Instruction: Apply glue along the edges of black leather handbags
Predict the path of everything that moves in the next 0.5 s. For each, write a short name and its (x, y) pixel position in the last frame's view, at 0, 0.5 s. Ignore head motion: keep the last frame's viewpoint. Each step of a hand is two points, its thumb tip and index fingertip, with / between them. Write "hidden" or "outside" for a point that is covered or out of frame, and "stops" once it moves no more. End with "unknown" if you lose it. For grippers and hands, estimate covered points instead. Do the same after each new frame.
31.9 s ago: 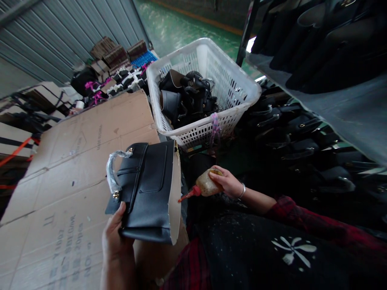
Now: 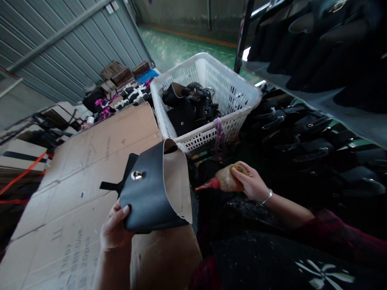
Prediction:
glue bottle with red nozzle: (228, 179) (236, 174)
right hand: (230, 168)/(233, 171) (239, 164)/(235, 164)

